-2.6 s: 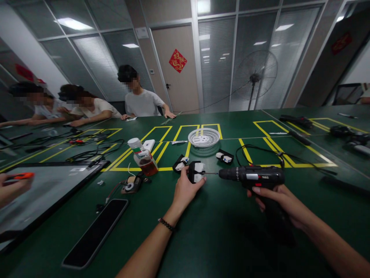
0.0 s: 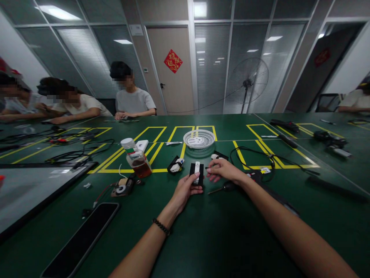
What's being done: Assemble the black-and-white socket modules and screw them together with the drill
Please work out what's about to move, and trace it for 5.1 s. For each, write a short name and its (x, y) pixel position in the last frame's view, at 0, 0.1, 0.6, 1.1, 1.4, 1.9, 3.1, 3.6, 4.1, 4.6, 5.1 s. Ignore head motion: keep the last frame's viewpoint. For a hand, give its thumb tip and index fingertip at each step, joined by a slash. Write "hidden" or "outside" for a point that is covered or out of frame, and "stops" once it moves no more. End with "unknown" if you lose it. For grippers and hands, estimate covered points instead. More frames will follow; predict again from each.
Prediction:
left hand: (199, 175)/(201, 175) (200, 175)/(202, 174) (203, 178)/(202, 173) (205, 180)/(202, 173) (205, 180)/(202, 173) (205, 181)/(202, 173) (204, 179)/(196, 167) (198, 173)/(200, 172) (194, 171)/(200, 171) (196, 172)/(199, 171) (193, 172)/(202, 175)
right hand: (207, 171)/(208, 171) (207, 170)/(207, 169) (204, 172)/(204, 170) (203, 173)/(205, 172) (204, 174)/(206, 173) (203, 173)/(205, 172) (202, 172)/(206, 170) (201, 172)/(205, 172) (199, 171)/(203, 173) (199, 172)/(202, 172) (200, 168)/(202, 173)

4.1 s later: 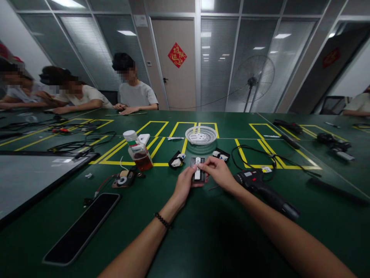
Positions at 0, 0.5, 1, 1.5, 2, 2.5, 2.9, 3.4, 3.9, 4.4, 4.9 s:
black-and-white socket module: (198, 170) (199, 170) (198, 170) (199, 170) (199, 170) (200, 171) (199, 169) (200, 169) (199, 165) (196, 158) (196, 155)
left hand: (197, 166)/(202, 166) (198, 167)/(201, 167) (195, 167)/(204, 171) (196, 169)/(203, 172) (196, 168)/(202, 170) (197, 168)/(203, 170) (195, 167)/(200, 167) (197, 167)/(199, 165) (198, 167)/(200, 165) (181, 159)/(173, 152) (183, 158)/(175, 156)
right hand: (202, 166)/(205, 169) (202, 167)/(204, 168) (203, 163)/(204, 168) (201, 166)/(206, 162) (202, 165)/(204, 161) (203, 166)/(205, 161) (202, 166)/(201, 164) (202, 167)/(202, 167) (202, 162)/(203, 162) (193, 159)/(199, 157) (194, 157)/(198, 150)

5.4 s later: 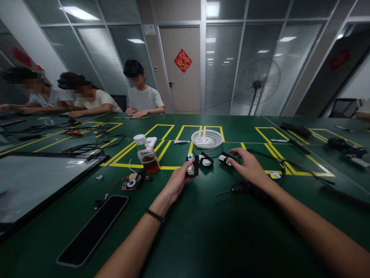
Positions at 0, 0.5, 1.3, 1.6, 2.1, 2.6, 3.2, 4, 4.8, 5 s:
black cordless drill: (259, 188) (259, 188) (259, 188) (259, 188) (261, 184) (273, 164) (260, 170) (271, 175) (269, 178) (268, 177)
black-and-white socket module: (192, 166) (215, 176) (216, 179) (214, 179) (202, 169) (198, 168) (197, 168) (201, 172) stops
left hand: (192, 161)/(197, 163) (217, 172)/(220, 169) (217, 175)/(223, 177) (215, 175)/(219, 177) (203, 170)/(206, 171) (200, 168)/(203, 169) (200, 168)/(202, 167) (205, 171)/(205, 171) stops
right hand: (231, 159)/(229, 152) (223, 164)/(219, 157) (221, 167)/(216, 165) (223, 164)/(216, 162) (274, 200)/(274, 192) (279, 186)/(277, 178) (266, 183)/(254, 183) (277, 194)/(262, 188) (273, 198)/(260, 191) (273, 198)/(259, 191)

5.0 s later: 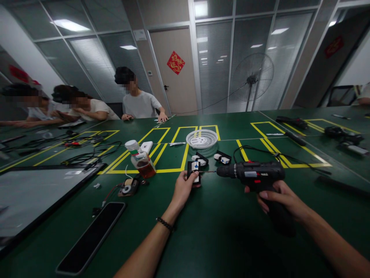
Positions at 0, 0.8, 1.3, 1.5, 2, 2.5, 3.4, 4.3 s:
left hand: (197, 172)/(195, 172) (198, 174)/(191, 171) stops
right hand: (261, 194)/(249, 187) (260, 194)/(248, 188) (256, 196)/(246, 191) (256, 191)/(246, 191) (254, 194)/(247, 197) stops

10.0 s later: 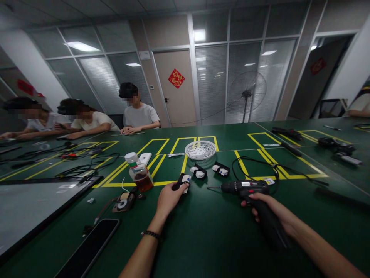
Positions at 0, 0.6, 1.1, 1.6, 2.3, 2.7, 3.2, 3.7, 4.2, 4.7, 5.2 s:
black-and-white socket module: (182, 182) (180, 176) (179, 176) (179, 175) (177, 177) (176, 178) (171, 178) (171, 177) (174, 179) (175, 178) (177, 176)
small black plastic insert: hidden hidden hidden hidden hidden hidden hidden (182, 183) (187, 186) (188, 191) (190, 190)
left hand: (187, 185)/(181, 184) (184, 177)/(176, 172) (182, 178)/(175, 172) (181, 178)/(172, 170) (178, 182)/(172, 173) (178, 183)/(172, 174) (173, 181)/(170, 175) (174, 180)/(172, 175) (177, 182)/(174, 176) (178, 183)/(171, 172) (178, 184)/(180, 183)
right hand: (251, 195)/(246, 203) (254, 192)/(251, 195) (253, 192)/(250, 196) (252, 192)/(249, 198) unknown

